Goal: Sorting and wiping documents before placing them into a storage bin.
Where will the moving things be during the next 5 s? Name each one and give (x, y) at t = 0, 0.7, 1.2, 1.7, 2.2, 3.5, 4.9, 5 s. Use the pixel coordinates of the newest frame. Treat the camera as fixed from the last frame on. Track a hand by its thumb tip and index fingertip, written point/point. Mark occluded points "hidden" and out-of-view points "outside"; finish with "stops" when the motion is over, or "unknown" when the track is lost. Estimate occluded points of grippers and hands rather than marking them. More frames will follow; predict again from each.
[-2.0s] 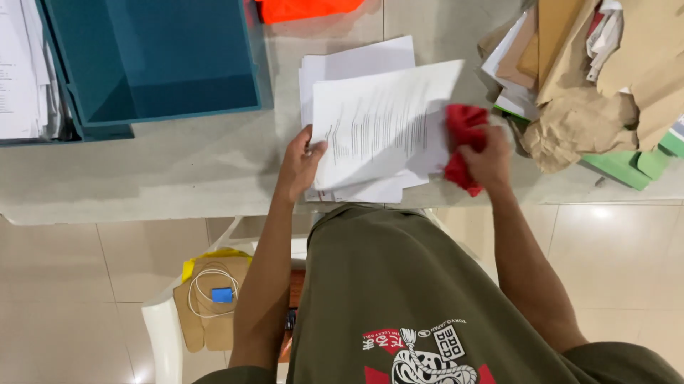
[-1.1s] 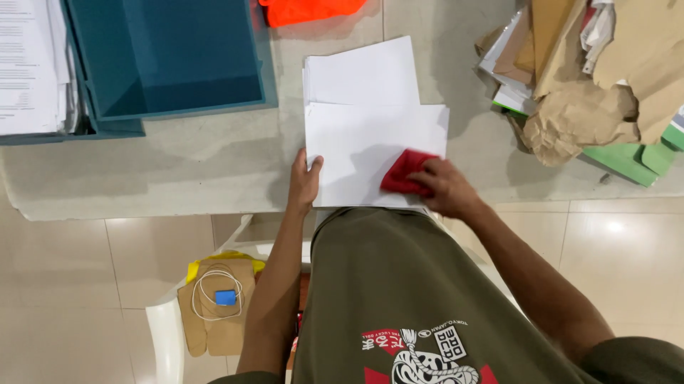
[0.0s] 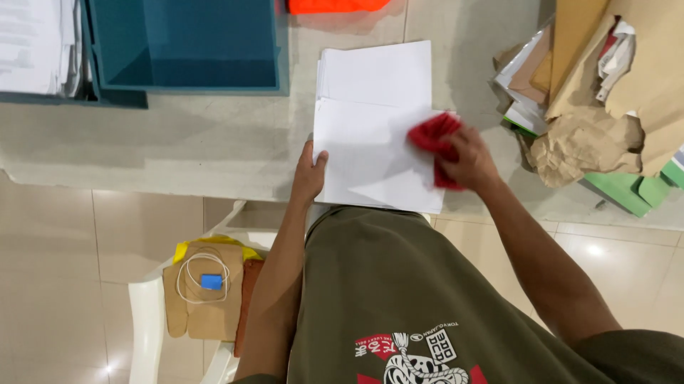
red cloth: (437, 144) (439, 150) (317, 114) (427, 108) (392, 172) (389, 162) (305, 186) (309, 187)
white printed document: (381, 156) (381, 154) (395, 158) (402, 152) (399, 148) (390, 153) outside (4, 4)
left hand: (324, 151)/(321, 141) (325, 150)/(309, 131) (329, 153)/(316, 133) (307, 139)/(317, 126) (328, 148)/(315, 127) (343, 151)/(344, 131) (91, 77)/(32, 34) (95, 73)/(32, 37)
right hand: (441, 161)/(443, 141) (442, 171)/(442, 151) (328, 144)/(316, 118) (415, 141)/(424, 109) (401, 207)/(396, 178) (391, 173)/(395, 155) (308, 190)/(310, 173) (311, 191)/(311, 175)

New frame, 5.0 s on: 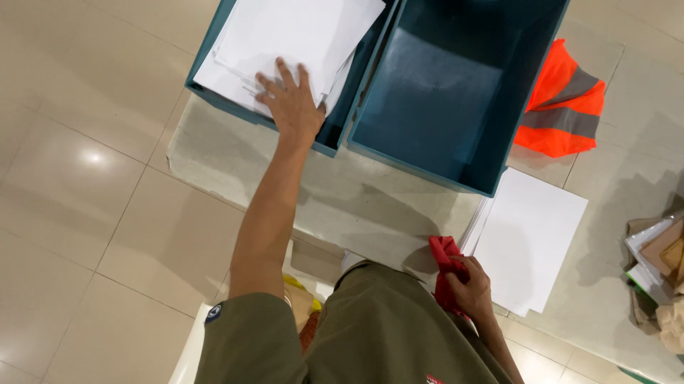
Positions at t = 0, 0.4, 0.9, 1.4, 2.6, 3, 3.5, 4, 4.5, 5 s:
red cloth: (448, 269) (457, 268) (486, 271) (592, 313) outside stops
white printed document: (299, 37) (296, 28) (298, 9) (306, 47) stops
white sheet with heading and bullet list: (527, 239) (527, 239) (527, 239) (527, 239) (552, 251) (575, 250) (580, 254) (585, 256) (598, 259) (605, 261)
paper stack with red paper clip: hidden hidden hidden (472, 231) (472, 231) (491, 232) (514, 238) (507, 234) (508, 231) (527, 237)
left hand: (324, 108)/(301, 66) (334, 67)/(329, 23) (342, 54)/(344, 37) (444, 217)/(447, 200) (454, 278)/(461, 257) (478, 275)/(471, 264) (503, 271)/(493, 258) (471, 278)/(474, 255) (486, 277)/(471, 244) (505, 277)/(491, 251)
right hand: (450, 274)/(452, 259) (457, 279)/(463, 263) (472, 289)/(480, 277) (559, 317)/(575, 314) (525, 307)/(533, 285) (534, 297)/(550, 278) (536, 298)/(548, 278) (530, 301)/(547, 277) (518, 308)/(542, 275) (505, 311)/(533, 273)

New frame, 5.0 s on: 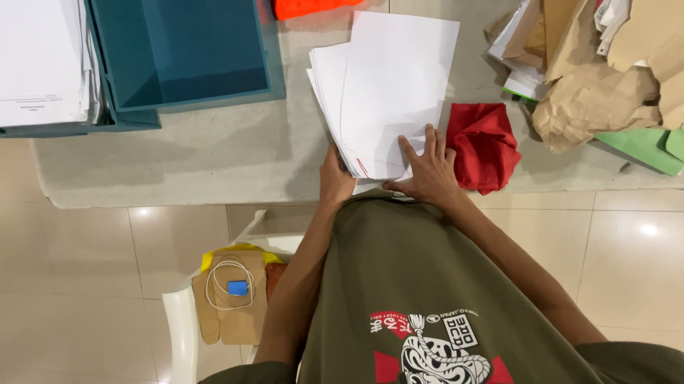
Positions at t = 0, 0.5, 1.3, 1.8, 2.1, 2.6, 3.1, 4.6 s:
white sheet with heading and bullet list: (398, 91) (391, 93) (409, 87) (409, 87) (422, 102) (422, 119) (444, 132) (411, 155)
white sheet with dense text: hidden hidden (299, 162) (330, 89) (328, 100) (333, 100) (333, 94) (354, 135)
paper stack with red paper clip: (332, 109) (323, 112) (342, 173) stops
left hand: (363, 158)/(343, 140) (351, 164)/(324, 130) (283, 195)/(277, 174) (298, 147)/(292, 130) (282, 139)/(275, 113) (303, 155)/(288, 138) (280, 135)/(276, 131) (332, 110)/(336, 95)
right hand: (384, 191)/(402, 138) (380, 189)/(402, 141) (373, 180)/(377, 146) (393, 180)/(386, 155) (416, 171)/(407, 160) (491, 104)/(473, 90) (505, 101)/(499, 75) (383, 108)/(359, 119)

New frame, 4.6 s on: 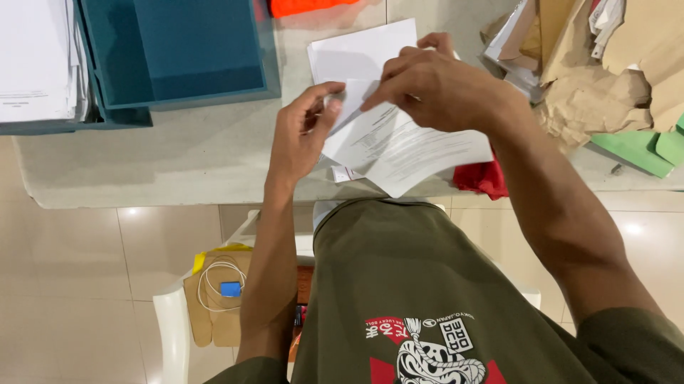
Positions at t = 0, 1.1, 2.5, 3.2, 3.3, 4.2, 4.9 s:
white sheet with heading and bullet list: (427, 147) (400, 92) (378, 110) (381, 87) (382, 89) (382, 79) (379, 74)
white sheet with dense text: (361, 130) (308, 85) hidden hidden hidden hidden hidden
left hand: (340, 105)/(343, 91) (303, 105)/(324, 113) (354, 132)/(345, 112) (350, 133)/(345, 120) stops
right hand: (391, 104)/(367, 115) (441, 75)/(448, 59) (423, 121)/(433, 98) (435, 109)/(444, 80) (436, 108)/(445, 82) (432, 111)/(435, 92) (425, 121)/(429, 105)

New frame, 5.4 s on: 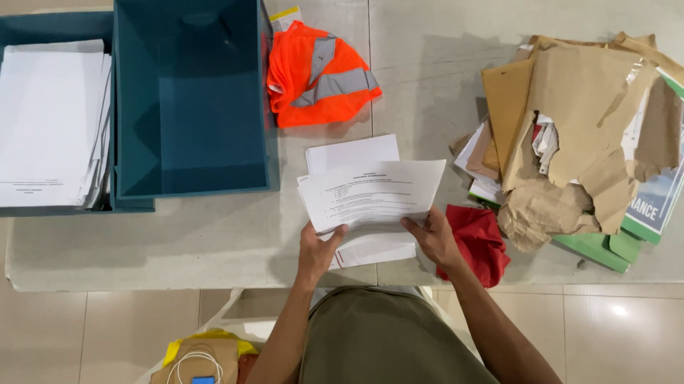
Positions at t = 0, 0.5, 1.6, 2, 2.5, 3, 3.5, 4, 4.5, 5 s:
red cloth: (477, 243) (477, 243) (480, 243) (474, 238) (411, 228) (390, 249) (395, 228) (405, 206) (422, 217) (395, 252)
white sheet with heading and bullet list: (372, 194) (378, 203) (366, 229) (368, 236) (362, 234) (363, 238) (365, 228) (371, 217) stops
left hand: (346, 227)/(342, 218) (345, 231)/(340, 219) (322, 235)/(321, 228) (324, 237)/(319, 225) (323, 232)/(305, 217) (325, 243)/(307, 222) (332, 245)/(315, 225) (332, 241)/(318, 219) (326, 238)/(319, 218) (323, 239)/(314, 218)
right hand: (404, 221)/(403, 207) (408, 223)/(409, 209) (443, 260)/(465, 230) (472, 261)/(480, 237) (418, 251)/(420, 225) (385, 256)/(390, 234) (390, 232)/(396, 210) (399, 214)/(405, 193) (418, 220)/(427, 205) (395, 263)/(394, 234)

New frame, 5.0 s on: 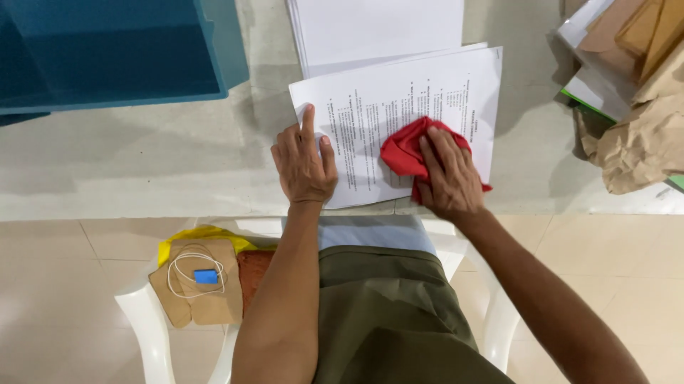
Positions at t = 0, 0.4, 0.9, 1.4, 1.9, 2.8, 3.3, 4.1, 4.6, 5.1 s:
red cloth: (423, 155) (387, 139) (403, 91) (426, 99) (458, 110) (469, 134) (380, 98) (466, 99) (452, 124) (439, 149)
right hand: (421, 172)/(427, 134) (383, 161)/(391, 114) (391, 112)/(404, 68) (406, 117)/(422, 78) (442, 123)/(465, 84) (446, 149)/(477, 109) (366, 112)/(388, 72) (446, 93)/(479, 60) unknown

